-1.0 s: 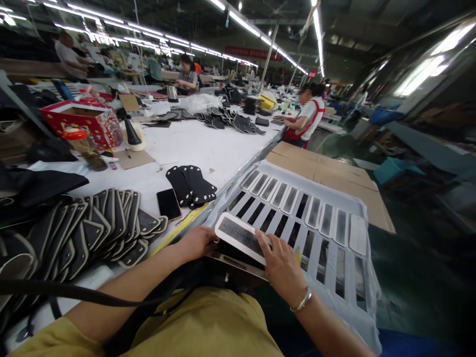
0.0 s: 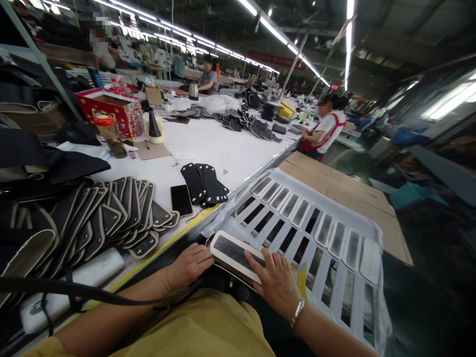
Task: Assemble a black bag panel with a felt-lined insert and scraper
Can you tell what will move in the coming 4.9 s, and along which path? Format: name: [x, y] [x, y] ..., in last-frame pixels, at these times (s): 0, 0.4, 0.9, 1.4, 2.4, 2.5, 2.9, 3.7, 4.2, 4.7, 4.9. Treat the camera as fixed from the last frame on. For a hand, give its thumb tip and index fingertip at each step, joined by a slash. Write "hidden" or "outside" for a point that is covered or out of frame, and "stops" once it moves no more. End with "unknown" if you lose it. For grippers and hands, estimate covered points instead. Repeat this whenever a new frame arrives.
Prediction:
black insert with cream-edged gray felt base: [238, 256] [237, 260] [239, 257] [234, 255] [248, 265] [249, 264] [247, 264] [246, 263] [245, 261] stops
black bag shell with beige oval rim: [232, 277] [231, 279] [233, 275] [231, 272] [243, 281] [244, 282] [242, 282] [242, 280] [240, 273] stops
left hand: [209, 262]/[215, 261] [211, 262]/[215, 263] [211, 263]/[214, 264] [211, 258]/[215, 260] [220, 264]/[234, 263] [221, 264]/[238, 266] [221, 266]/[232, 268] [239, 281]/[242, 278] [252, 290]/[248, 291] [266, 300]/[266, 298] [266, 305]/[267, 303]
right hand: [255, 278]/[247, 251] [253, 284]/[246, 257] [252, 280]/[245, 253] [245, 278]/[240, 250] [280, 278]/[281, 280] [278, 278]/[278, 279] [279, 281]/[279, 285] [277, 279]/[270, 269] [277, 281]/[270, 277] unknown

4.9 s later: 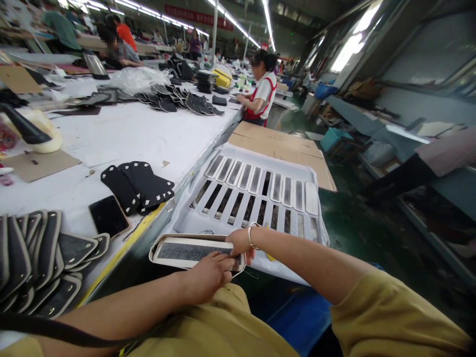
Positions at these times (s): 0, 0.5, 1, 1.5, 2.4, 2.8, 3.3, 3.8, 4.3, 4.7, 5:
left hand: [225, 286]/[227, 283] [226, 287]/[231, 284] [224, 288]/[233, 278] [226, 284]/[231, 280] [230, 297]/[242, 264] [228, 294]/[242, 265] [229, 274]/[242, 265] [233, 276]/[241, 248] [231, 297]/[240, 265] [190, 246]/[190, 239] [153, 245]/[146, 254]
right hand: [231, 259]/[232, 257] [232, 257]/[232, 253] [243, 248]/[241, 246] [249, 245]/[243, 243] [243, 276]/[246, 279] [246, 269]/[249, 272] [238, 250]/[251, 260] [237, 249]/[247, 262] [237, 254]/[251, 265] [244, 256]/[246, 267] [244, 255]/[246, 266]

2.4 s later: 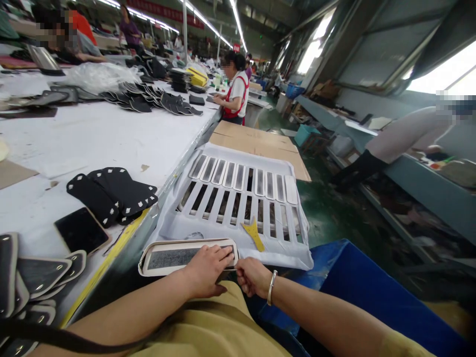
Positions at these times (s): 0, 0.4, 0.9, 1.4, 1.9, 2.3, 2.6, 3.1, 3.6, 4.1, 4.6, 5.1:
black insert with cream-edged gray felt base: [187, 258] [189, 255] [189, 255] [194, 254] [192, 255] [196, 255] stops
left hand: [225, 291]/[235, 257] [224, 288]/[234, 259] [223, 269]/[234, 258] [227, 270]/[232, 242] [226, 291]/[233, 259] [181, 248]/[180, 241] [141, 253]/[134, 264] [145, 248]/[141, 254] [149, 247]/[155, 239] [202, 279]/[203, 254] [171, 257]/[169, 240] [146, 255]/[138, 268]
right hand: [236, 269]/[239, 271] [238, 261]/[242, 264] [230, 245]/[242, 253] [228, 244]/[239, 255] [229, 249]/[243, 257] [236, 250]/[239, 260] [236, 249]/[238, 259] [234, 253]/[237, 262] [233, 253]/[235, 262] [231, 255]/[236, 262] [229, 253]/[236, 263] [234, 249]/[238, 261]

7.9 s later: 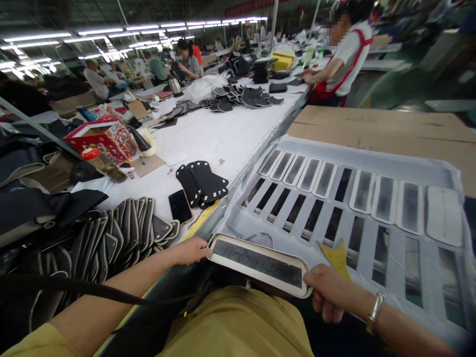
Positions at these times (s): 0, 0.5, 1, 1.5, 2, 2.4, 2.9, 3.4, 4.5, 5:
left hand: [213, 252]/[203, 257] [219, 247]/[213, 245] [222, 238]/[219, 239] [216, 241]/[207, 252] [213, 245]/[204, 249] [215, 246]/[203, 253] [217, 245]/[205, 252] [216, 249]/[205, 263] [212, 253]/[207, 255] [218, 244]/[212, 255]
right hand: [303, 280]/[316, 301] [305, 280]/[317, 301] [306, 281]/[317, 304] [304, 280]/[314, 299] [303, 278]/[315, 301] [298, 271]/[322, 304] [228, 258]/[224, 255] [225, 254]/[221, 248] [225, 253]/[223, 253] [227, 257]/[223, 244]

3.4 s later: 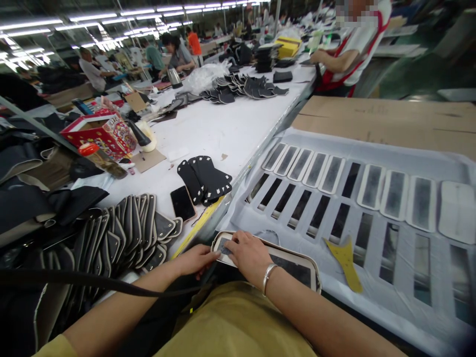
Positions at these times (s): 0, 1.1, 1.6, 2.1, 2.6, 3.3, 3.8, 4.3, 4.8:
left hand: [221, 248]/[210, 262] [216, 252]/[212, 254] [223, 244]/[216, 254] [222, 244]/[215, 249] [223, 245]/[215, 252] [222, 245]/[212, 247] [220, 246]/[215, 245] [209, 230]/[215, 238] [218, 239]/[219, 245]
right hand: [230, 254]/[226, 247] [231, 252]/[228, 252] [233, 258]/[229, 244] [314, 280]/[325, 297] [327, 307]/[321, 300] [315, 278]/[320, 297] stops

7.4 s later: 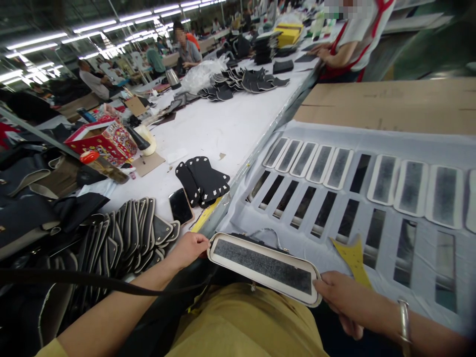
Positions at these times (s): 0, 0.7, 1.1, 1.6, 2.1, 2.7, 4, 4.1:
black insert with cream-edged gray felt base: [263, 265] [262, 263] [262, 264] [262, 266] [263, 266] [261, 267] [251, 263] [250, 263]
black bag shell with beige oval rim: [258, 285] [257, 283] [257, 284] [257, 286] [258, 285] [256, 287] [250, 278] [249, 278]
left hand: [209, 245]/[211, 250] [208, 242]/[209, 250] [208, 244]/[210, 252] [210, 241]/[210, 248] [212, 243]/[208, 245] [217, 244]/[209, 244] [281, 316]/[295, 300] [280, 317]/[295, 299]
right hand: [315, 281]/[324, 304] [311, 281]/[325, 305] [315, 283]/[327, 308] [314, 282]/[330, 310] [312, 282]/[328, 309] [315, 284]/[326, 306] [325, 272]/[316, 309] [327, 271]/[320, 306]

